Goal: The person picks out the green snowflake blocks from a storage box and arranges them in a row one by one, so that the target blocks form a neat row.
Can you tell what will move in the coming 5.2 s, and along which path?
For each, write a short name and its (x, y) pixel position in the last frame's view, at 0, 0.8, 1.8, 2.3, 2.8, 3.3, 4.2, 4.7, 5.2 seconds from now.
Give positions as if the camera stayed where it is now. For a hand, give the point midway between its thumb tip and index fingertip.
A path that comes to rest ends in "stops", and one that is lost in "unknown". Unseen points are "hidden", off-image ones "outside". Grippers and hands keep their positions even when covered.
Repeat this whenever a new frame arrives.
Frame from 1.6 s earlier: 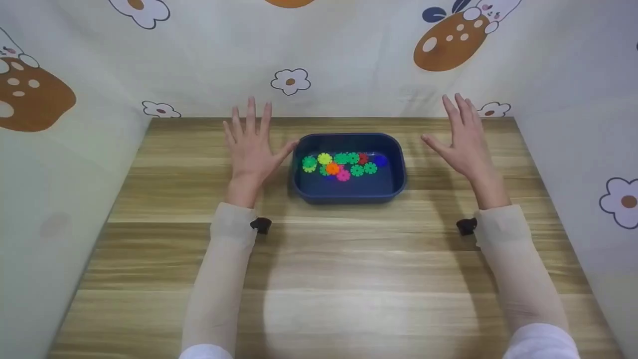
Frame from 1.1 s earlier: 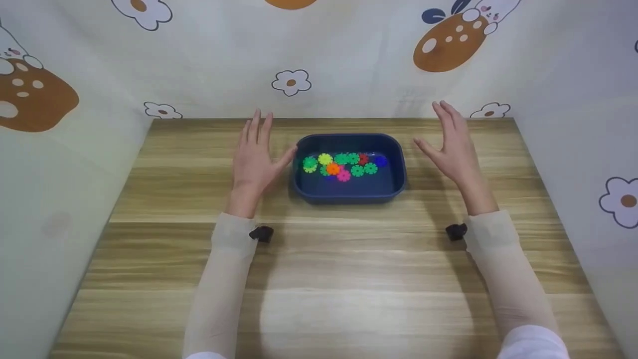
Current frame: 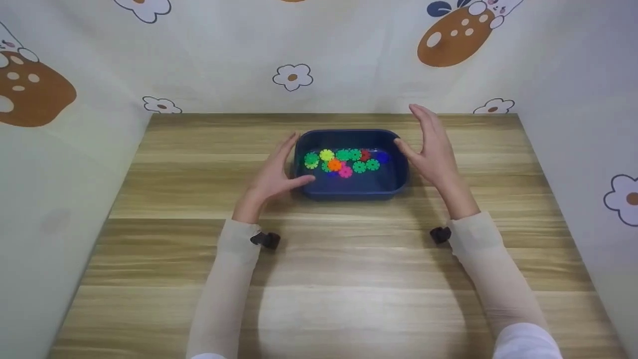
right hand: (399, 125) (362, 131) (325, 141) (318, 142) (313, 147) (310, 158) (306, 162) (304, 160) (312, 157)

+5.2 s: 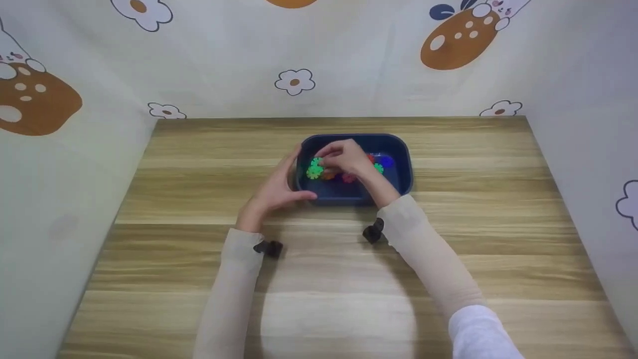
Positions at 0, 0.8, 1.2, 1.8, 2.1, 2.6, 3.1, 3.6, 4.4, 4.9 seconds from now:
green snowflake block: (317, 165) (346, 149) (374, 131) (410, 121) (415, 124) (414, 131) (415, 138) (416, 144) stops
right hand: (314, 163) (343, 145) (374, 130) (409, 121) (415, 125) (415, 132) (416, 139) (418, 144) (422, 142) (422, 138)

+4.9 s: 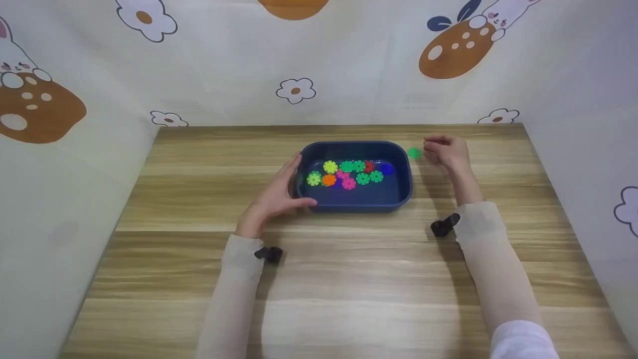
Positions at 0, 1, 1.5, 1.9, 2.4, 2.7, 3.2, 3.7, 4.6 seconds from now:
right hand: (421, 145) (384, 135) (345, 151) (326, 168) (321, 181) (322, 186) (318, 194) (312, 198) (315, 191)

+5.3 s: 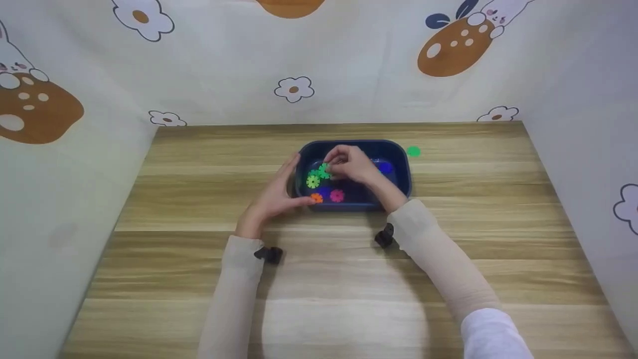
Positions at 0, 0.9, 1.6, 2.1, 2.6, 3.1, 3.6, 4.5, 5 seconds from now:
green snowflake block: (325, 171) (350, 147) (381, 132) (403, 129) (423, 137) (427, 145) (428, 149) stops
right hand: (322, 169) (349, 146) (380, 132) (403, 130) (423, 137) (426, 145) (429, 149) (431, 147) (430, 143)

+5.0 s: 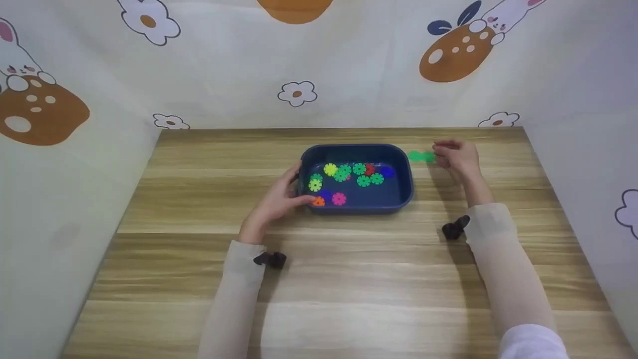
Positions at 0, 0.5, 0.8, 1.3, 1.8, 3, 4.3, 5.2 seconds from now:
right hand: (431, 148) (414, 139) (398, 137) (368, 139) (339, 150) (310, 181) (307, 192) (311, 186)

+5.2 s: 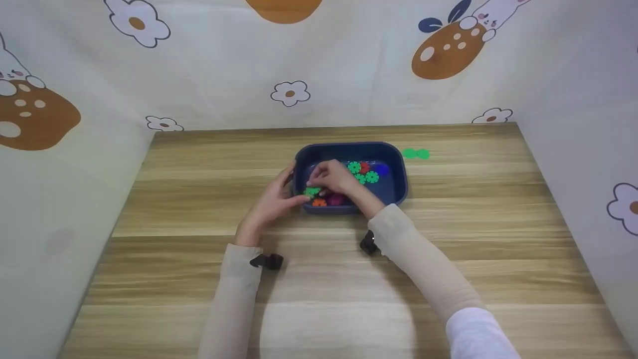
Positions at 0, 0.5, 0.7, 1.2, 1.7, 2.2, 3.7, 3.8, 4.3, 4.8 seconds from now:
green snowflake block: (312, 190) (318, 182) (323, 176) (334, 159) (355, 142) (380, 136) (437, 143) (439, 145) (438, 152) (437, 153)
right hand: (306, 185) (313, 179) (319, 174) (332, 157) (353, 140) (378, 133) (440, 144) (440, 146) (440, 152) (439, 153)

